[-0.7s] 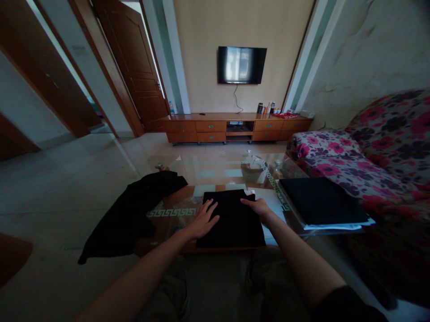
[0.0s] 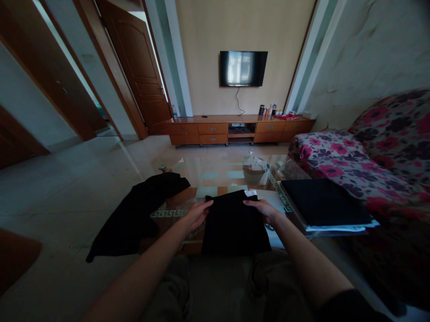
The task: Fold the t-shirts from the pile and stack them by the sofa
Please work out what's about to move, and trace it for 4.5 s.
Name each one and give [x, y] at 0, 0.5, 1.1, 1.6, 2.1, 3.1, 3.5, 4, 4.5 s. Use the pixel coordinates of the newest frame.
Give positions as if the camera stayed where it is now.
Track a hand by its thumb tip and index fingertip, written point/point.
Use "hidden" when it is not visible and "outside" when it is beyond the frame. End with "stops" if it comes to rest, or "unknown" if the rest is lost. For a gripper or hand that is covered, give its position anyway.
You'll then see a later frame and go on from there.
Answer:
black t-shirt with white tag: [234, 222] [233, 219] [227, 224] [226, 228] [227, 224] [229, 208] [229, 208] [232, 211] [235, 213]
left hand: [214, 203]/[213, 202] [211, 198]/[215, 197] [207, 198]/[211, 198] [207, 195]/[214, 196] [208, 192]/[210, 197] [220, 217]/[223, 208] [225, 220]/[225, 205] [234, 237]/[237, 217] [227, 234]/[228, 222]
right hand: [245, 204]/[245, 204] [250, 201]/[249, 196] [254, 196]/[249, 193] [246, 208]/[242, 203] [246, 201]/[244, 198] [231, 210]/[233, 199] [234, 210]/[236, 200] [245, 211]/[249, 212] [256, 208]/[257, 210]

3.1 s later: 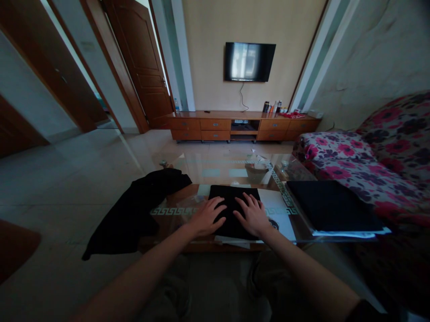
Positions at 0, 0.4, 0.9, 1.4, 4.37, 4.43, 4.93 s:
black t-shirt with white tag: [233, 209] [233, 209] [236, 213] [241, 216] [350, 190] stops
black t-shirt with pink and white logo: [133, 209] [133, 209] [133, 209] [133, 209] [133, 209] [133, 209] [142, 202]
left hand: [223, 219]/[227, 209] [228, 222]/[229, 205] [239, 241]/[241, 219] [232, 238]/[232, 225] [195, 199]/[195, 197] [187, 195]/[185, 192] [152, 202]/[149, 201]
right hand: [236, 211]/[237, 200] [239, 211]/[240, 201] [251, 213]/[254, 214] [262, 210]/[262, 212] [303, 176]/[310, 171] [298, 178]/[303, 174] [270, 194]/[268, 193]

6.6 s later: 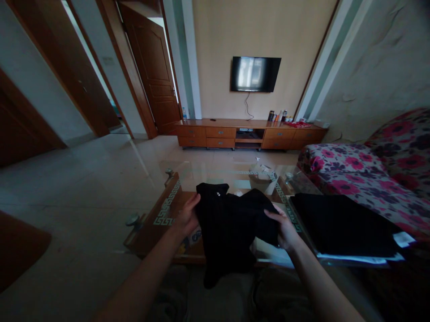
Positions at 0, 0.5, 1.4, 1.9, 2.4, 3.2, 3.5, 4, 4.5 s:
black t-shirt with pink and white logo: [232, 228] [235, 233] [226, 244] [229, 250] [232, 254] outside outside hidden hidden
left hand: [205, 198]/[207, 197] [222, 220]/[218, 229] [216, 214]/[210, 212] [218, 217]/[219, 209] [206, 210]/[207, 208] [160, 236]/[172, 231] [94, 203]/[117, 194] [13, 204]/[68, 188] unknown
right hand: [264, 213]/[262, 205] [257, 219]/[256, 217] [236, 249]/[243, 270] [245, 226]/[245, 219] [270, 208]/[267, 209] [323, 241]/[313, 242] outside/[391, 186] outside unknown

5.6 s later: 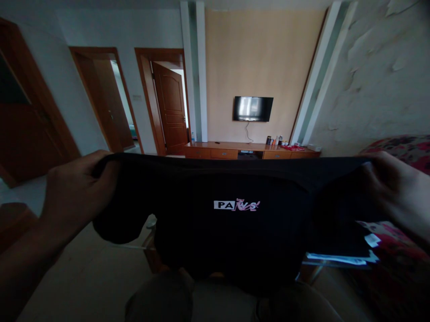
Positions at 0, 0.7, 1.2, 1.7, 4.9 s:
left hand: [119, 161]/[126, 165] [187, 173]/[185, 176] [203, 183]/[199, 184] [209, 191]/[208, 190] [198, 211]/[205, 195]
right hand: [361, 168]/[357, 170] [287, 179]/[287, 180] [265, 186]/[266, 187] [254, 195]/[256, 194] [246, 220]/[247, 216]

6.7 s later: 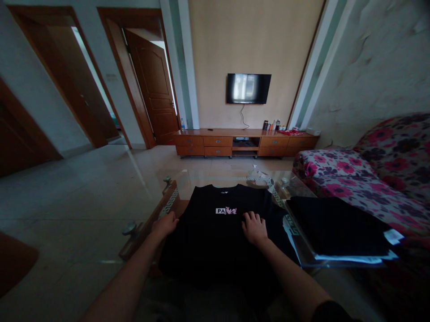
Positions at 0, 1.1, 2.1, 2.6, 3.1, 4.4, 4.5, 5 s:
left hand: [177, 219]/[175, 221] [198, 206]/[192, 196] [198, 214]/[198, 204] stops
right hand: [243, 222]/[244, 216] [237, 226]/[240, 215] [278, 211]/[280, 214] [286, 212]/[286, 213] [283, 213]/[280, 205] [272, 214]/[267, 208] [278, 223]/[273, 216] [278, 229]/[274, 225]

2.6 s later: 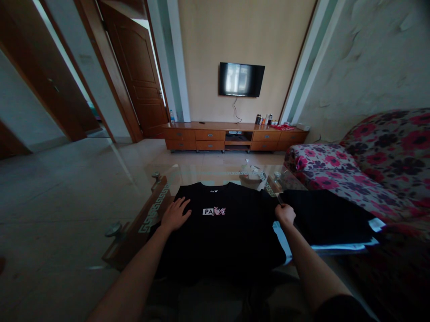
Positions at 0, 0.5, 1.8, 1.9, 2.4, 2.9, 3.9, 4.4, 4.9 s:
right hand: [279, 206]/[280, 206] [277, 207]/[274, 199] [267, 208]/[261, 203] [272, 217]/[267, 210] [272, 223]/[268, 220] [266, 213]/[262, 212] [240, 216]/[248, 203] [246, 218]/[247, 210] [258, 224]/[255, 221]

